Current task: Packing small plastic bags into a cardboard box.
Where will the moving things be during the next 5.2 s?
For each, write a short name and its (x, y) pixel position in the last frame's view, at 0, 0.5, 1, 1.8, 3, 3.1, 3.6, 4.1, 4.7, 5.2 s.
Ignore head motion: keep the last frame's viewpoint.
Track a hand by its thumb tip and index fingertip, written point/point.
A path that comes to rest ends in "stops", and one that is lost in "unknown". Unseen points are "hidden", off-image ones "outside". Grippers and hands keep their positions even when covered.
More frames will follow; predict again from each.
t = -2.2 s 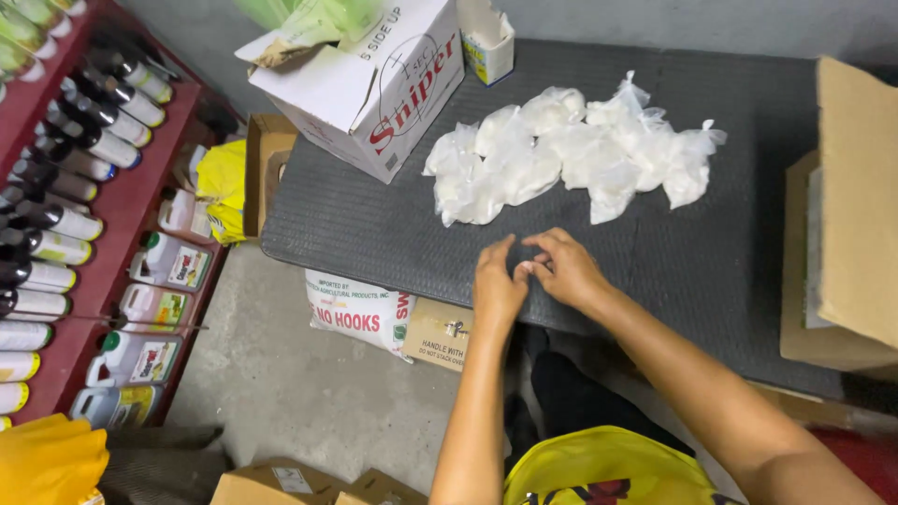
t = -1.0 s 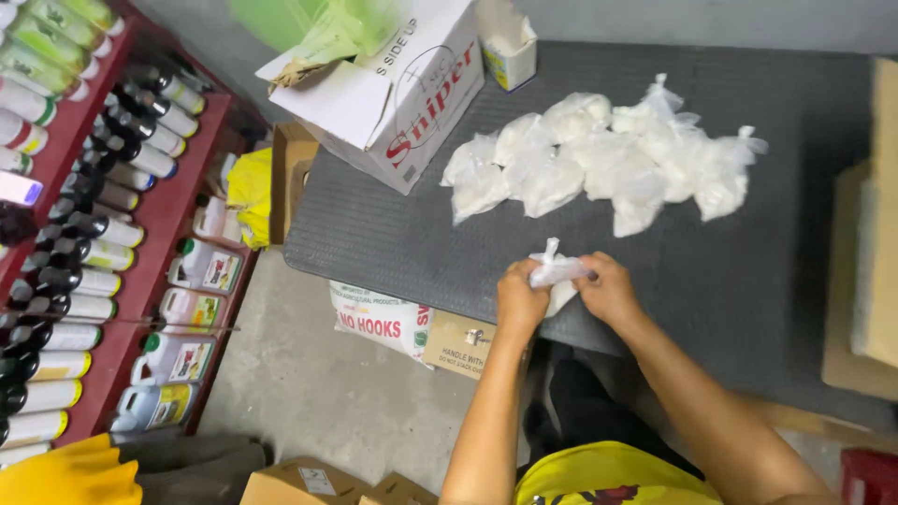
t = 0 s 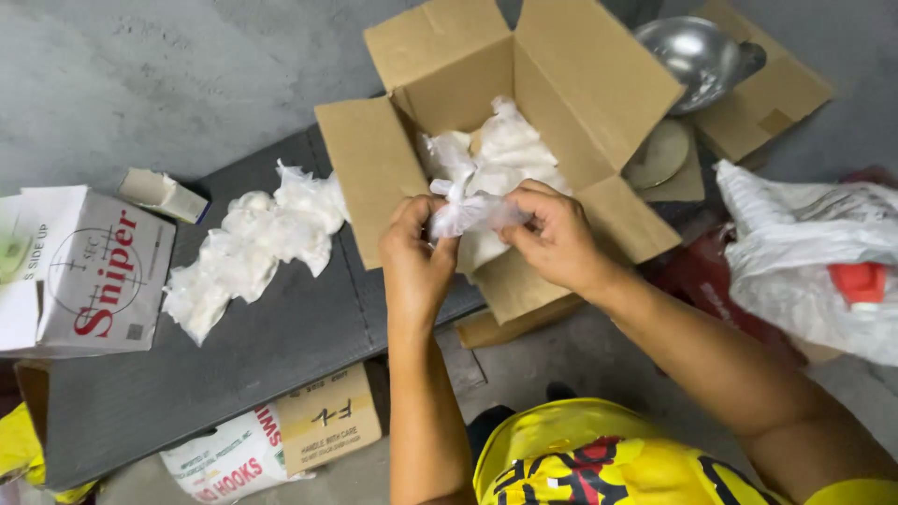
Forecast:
small plastic bag of white powder: (474, 224) (499, 125) (495, 138) (500, 164) hidden hidden hidden hidden hidden hidden
small plastic bag of white powder: (253, 271) (253, 271) (253, 271) (253, 271) (253, 271) (253, 271) (250, 292) (257, 296) (295, 317) (440, 220)
left hand: (450, 222)/(444, 210) (484, 128)/(472, 115) (487, 146)/(476, 128) (450, 225)/(435, 201) (227, 318)/(216, 306) (232, 311)/(220, 302) (287, 306)/(276, 298) (248, 315)/(251, 303) (270, 339)/(279, 323) (409, 244)/(418, 229)
right hand: (503, 230)/(493, 220) (515, 129)/(513, 124) (510, 147)/(505, 136) (462, 228)/(444, 207) (233, 316)/(223, 304) (237, 311)/(228, 296) (272, 288)/(259, 274) (275, 291)/(271, 286) (312, 306)/(310, 302) (461, 210)/(455, 201)

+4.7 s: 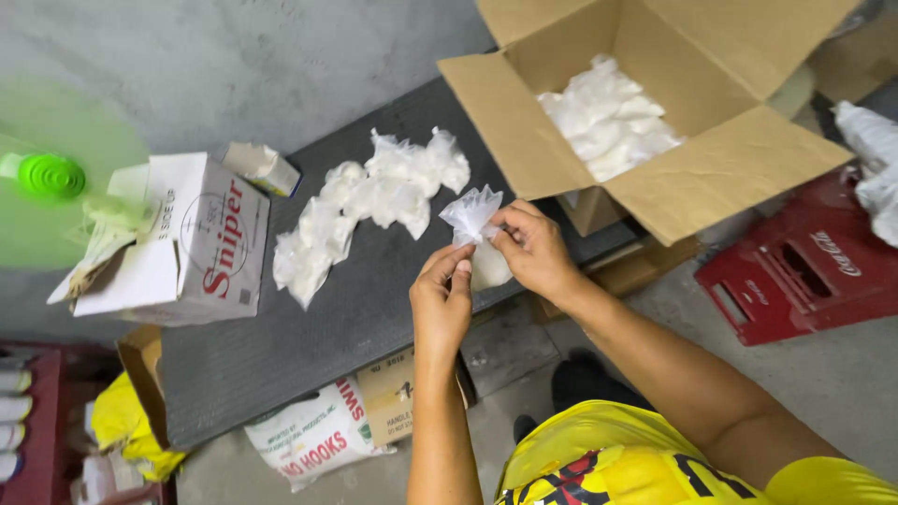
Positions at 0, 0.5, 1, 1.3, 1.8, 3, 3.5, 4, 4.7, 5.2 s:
small plastic bag of white powder: (480, 241) (629, 135) (624, 81) (602, 106) (605, 115) (579, 77) hidden hidden hidden hidden
small plastic bag of white powder: (306, 275) (306, 275) (306, 275) (306, 275) (306, 275) (306, 275) (306, 275) (283, 242) (331, 276) (380, 265)
left hand: (462, 262)/(468, 247) (614, 153)/(619, 139) (617, 85)/(618, 80) (591, 108)/(589, 107) (587, 114)/(568, 102) (448, 224)/(428, 196) (349, 275)/(330, 261) (292, 246)/(252, 247) (342, 283)/(333, 277) (350, 251)/(343, 247)
right hand: (493, 231)/(491, 227) (648, 125)/(643, 114) (644, 64)/(640, 54) (620, 81)/(615, 80) (632, 84)/(624, 85) (448, 214)/(428, 194) (350, 269)/(332, 256) (290, 243)/(272, 227) (334, 265)/(329, 263) (367, 235)/(364, 235)

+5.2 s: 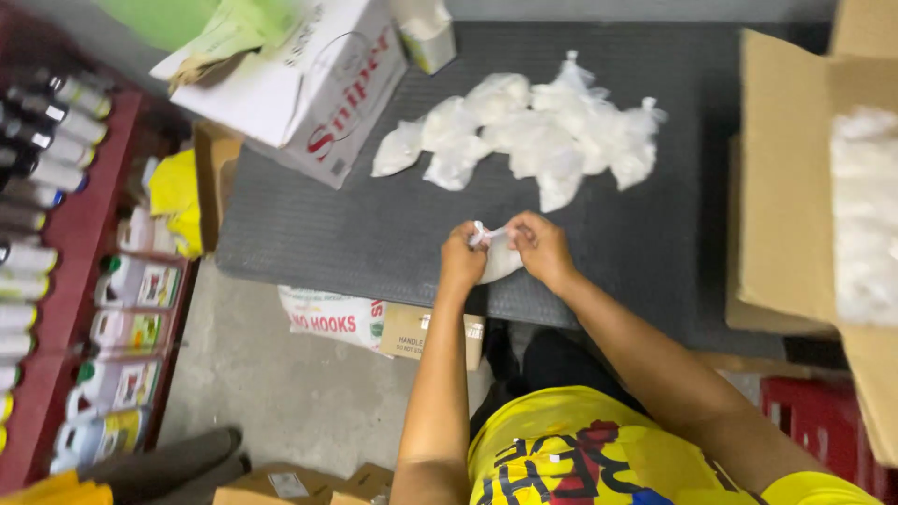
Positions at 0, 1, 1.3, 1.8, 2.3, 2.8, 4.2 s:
small plastic bag of white powder: (498, 254) outside (895, 253) (826, 261) (826, 261) (826, 261) hidden
small plastic bag of white powder: (557, 182) (557, 182) (557, 182) (557, 182) (557, 182) (557, 182) (523, 240)
left hand: (486, 238)/(480, 227) outside outside outside (825, 341)/(850, 313) (579, 255)/(576, 230) (508, 259)/(504, 240)
right hand: (512, 232)/(510, 229) outside outside outside (813, 329)/(827, 295) (596, 260)/(603, 219) (544, 249)/(535, 233)

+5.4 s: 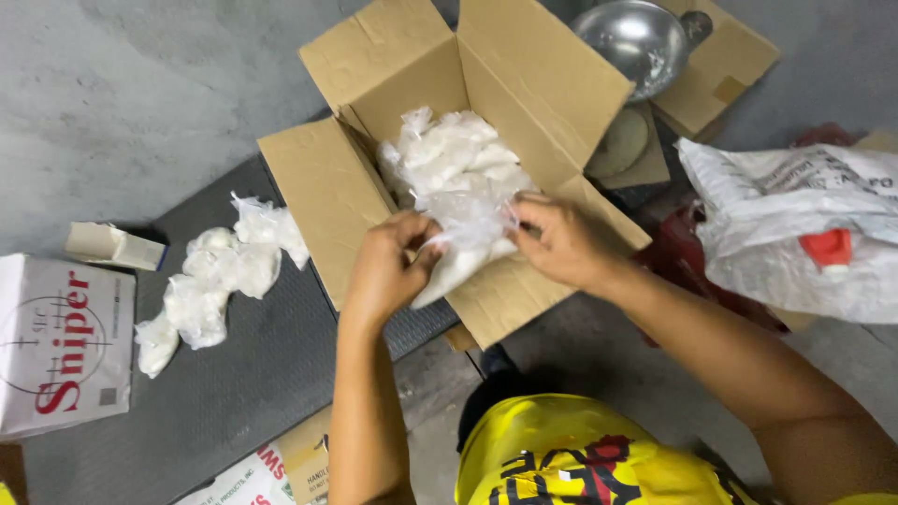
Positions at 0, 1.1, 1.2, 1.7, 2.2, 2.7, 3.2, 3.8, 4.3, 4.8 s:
small plastic bag of white powder: (466, 241) (477, 122) (481, 121) (471, 123) (401, 143) hidden hidden hidden hidden hidden
small plastic bag of white powder: (203, 321) (203, 321) (203, 321) (203, 321) (203, 321) (203, 321) (203, 321) (224, 326) (247, 341) (269, 358)
left hand: (441, 248)/(437, 236) (458, 118)/(455, 115) (462, 118)/(455, 111) (490, 142)/(462, 120) (376, 210)/(330, 194) (263, 388)/(189, 400) (249, 388)/(179, 387) (254, 345)/(205, 337) (258, 362)/(253, 350) (267, 377)/(264, 368)
right hand: (506, 233)/(496, 217) (500, 115)/(498, 110) (502, 110)/(499, 102) (487, 148)/(483, 116) (382, 198)/(360, 160) (265, 366)/(235, 323) (250, 365)/(226, 323) (253, 331)/(230, 306) (267, 335)/(256, 336) (282, 341)/(270, 343)

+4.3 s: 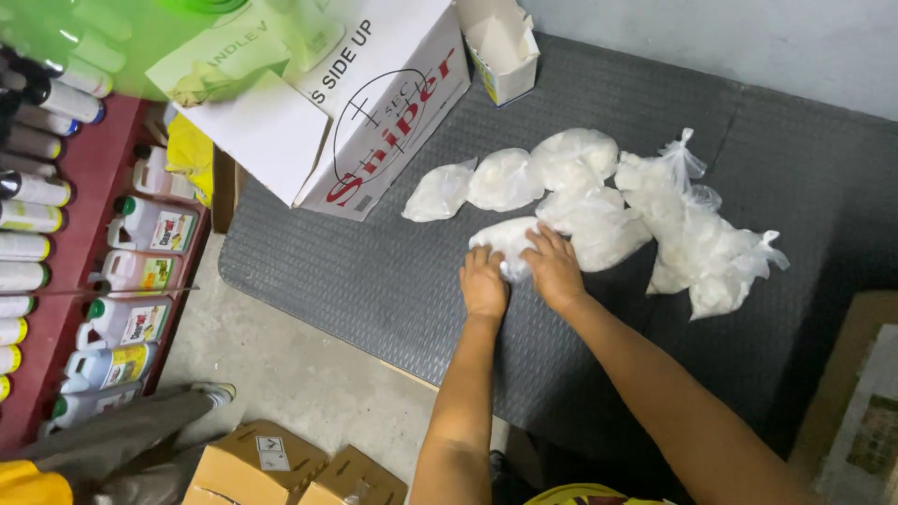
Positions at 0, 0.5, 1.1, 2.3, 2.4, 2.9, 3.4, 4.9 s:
small plastic bag of white powder: (508, 245) (525, 304) (607, 495) outside outside outside outside outside
left hand: (496, 273)/(501, 256) (506, 317)/(510, 305) (574, 490)/(590, 484) outside outside outside outside (619, 457)/(638, 431)
right hand: (534, 267)/(524, 256) (555, 309)/(544, 300) outside/(642, 504) outside outside outside outside (628, 450)/(652, 418)

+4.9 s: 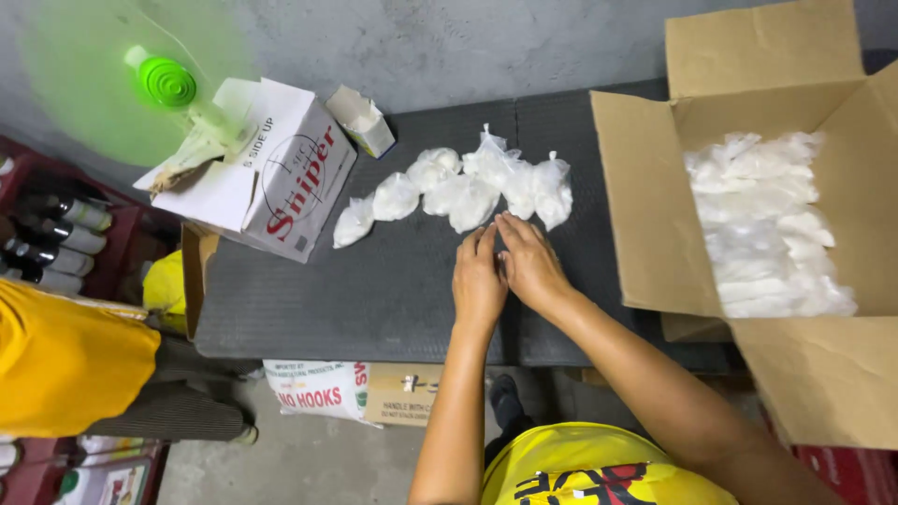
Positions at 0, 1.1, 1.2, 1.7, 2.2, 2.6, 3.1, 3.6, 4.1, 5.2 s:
small plastic bag of white powder: (473, 205) (480, 203) (482, 204) (493, 245) (546, 333) (720, 364) outside (888, 248) (853, 254) outside
left hand: (499, 257)/(492, 223) (487, 229)/(486, 215) (485, 235)/(486, 223) (484, 269)/(490, 265) (534, 319)/(539, 323) (704, 346)/(715, 346) outside (847, 234)/(866, 235) (825, 247)/(831, 251) (819, 310)/(840, 254)
right hand: (506, 255)/(500, 217) (501, 209)/(493, 187) (504, 212)/(494, 194) (514, 262)/(512, 256) (565, 330)/(573, 323) (728, 359)/(728, 354) outside outside (875, 254)/(882, 246) (838, 302)/(851, 258)

